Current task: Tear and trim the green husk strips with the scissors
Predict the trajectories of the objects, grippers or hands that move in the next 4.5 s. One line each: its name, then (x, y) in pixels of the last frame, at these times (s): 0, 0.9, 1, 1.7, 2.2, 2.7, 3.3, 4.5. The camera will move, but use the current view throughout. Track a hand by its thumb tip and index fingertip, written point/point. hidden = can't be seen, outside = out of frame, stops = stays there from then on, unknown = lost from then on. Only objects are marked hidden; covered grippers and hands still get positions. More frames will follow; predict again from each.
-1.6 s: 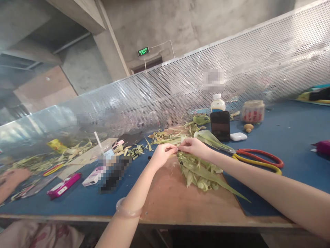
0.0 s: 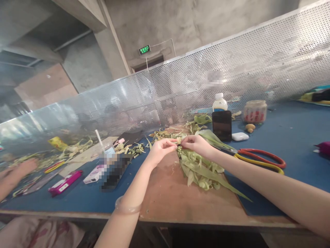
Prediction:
left hand: (176, 148)/(176, 148) (173, 146)/(172, 148) (172, 144)/(171, 146) (170, 142)/(172, 148) (177, 148)/(178, 148) (174, 145)/(176, 146) (177, 148)/(178, 148) (176, 148)/(177, 152)
right hand: (182, 145)/(182, 146) (183, 144)/(185, 147) (183, 143)/(186, 145) (183, 146)/(185, 146) (184, 144)/(185, 145) (183, 141)/(183, 144) (180, 141)/(188, 150) (183, 145)/(185, 151)

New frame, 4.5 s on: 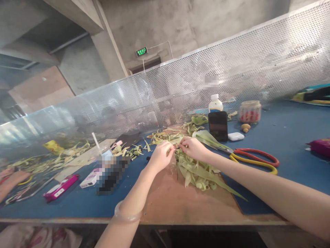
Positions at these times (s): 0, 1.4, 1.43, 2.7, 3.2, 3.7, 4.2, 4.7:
knotted green husk strip bundle: (177, 154) (177, 151) (177, 151) (171, 148) (171, 150) (172, 156) (171, 155) (175, 154)
left hand: (173, 150)/(174, 154) (173, 146)/(174, 148) (173, 146)/(174, 148) (174, 148)/(176, 141) (175, 152)/(178, 140) (175, 149)/(177, 142) (174, 149)/(177, 149) (177, 150)/(177, 151)
right hand: (180, 146)/(182, 153) (178, 142)/(182, 150) (178, 142)/(182, 150) (178, 145)/(174, 144) (176, 141)/(181, 150) (178, 144)/(178, 146) (180, 146)/(176, 148) (176, 143)/(181, 150)

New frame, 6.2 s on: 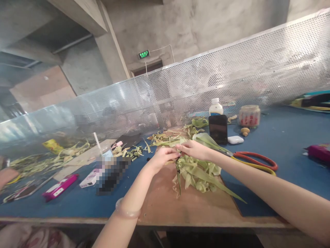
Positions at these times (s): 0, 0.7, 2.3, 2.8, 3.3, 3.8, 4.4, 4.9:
scissors with red and yellow handles: (245, 159) (245, 159) hidden (211, 159) (211, 163) (209, 165) stops
knotted green husk strip bundle: (178, 169) (177, 173) (168, 168) (170, 171) (177, 179) (178, 182) (179, 182) (180, 184)
left hand: (179, 156)/(181, 156) (181, 161)/(182, 160) (171, 151)/(170, 151) (177, 153)/(175, 154) (186, 160)/(185, 160) (187, 161)/(185, 162) (187, 163)/(185, 163) (188, 164)/(186, 164)
right hand: (177, 146)/(183, 156) (180, 157)/(181, 158) unknown

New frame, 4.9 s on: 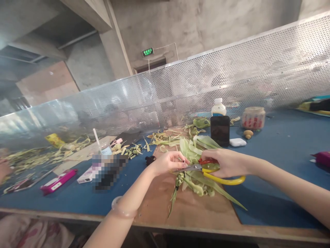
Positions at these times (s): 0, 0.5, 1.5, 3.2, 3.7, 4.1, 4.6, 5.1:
scissors with red and yellow handles: (208, 169) (208, 169) (206, 169) (205, 146) (205, 150) (206, 151) (204, 152) (204, 153)
right hand: (213, 173)/(205, 165) (213, 172)/(205, 166) (212, 172)/(203, 164) (204, 150)/(206, 144) (204, 155)/(205, 146) (204, 155)/(204, 146) stops

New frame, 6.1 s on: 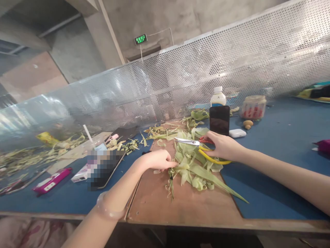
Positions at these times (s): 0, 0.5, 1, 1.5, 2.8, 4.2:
scissors with red and yellow handles: (203, 147) (204, 147) (204, 146) (204, 150) (189, 147) (183, 150)
knotted green husk strip bundle: (171, 178) (172, 176) (171, 176) (168, 172) (167, 161) (165, 160)
left hand: (179, 165)/(165, 170) (170, 166)/(167, 170) (166, 163)/(165, 164) (162, 155)/(165, 158) (163, 149)/(166, 150) (163, 150)/(165, 151)
right hand: (204, 151)/(205, 142) (204, 151)/(204, 142) (204, 150)/(205, 140) (205, 154)/(203, 142) (188, 149)/(191, 144) (182, 152)/(186, 147)

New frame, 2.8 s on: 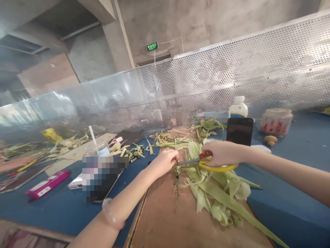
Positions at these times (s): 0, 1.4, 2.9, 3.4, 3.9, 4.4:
scissors with red and yellow handles: (205, 162) (198, 164) (196, 165) stops
right hand: (204, 164)/(207, 158) (197, 167)/(200, 161) (197, 169)/(198, 160) stops

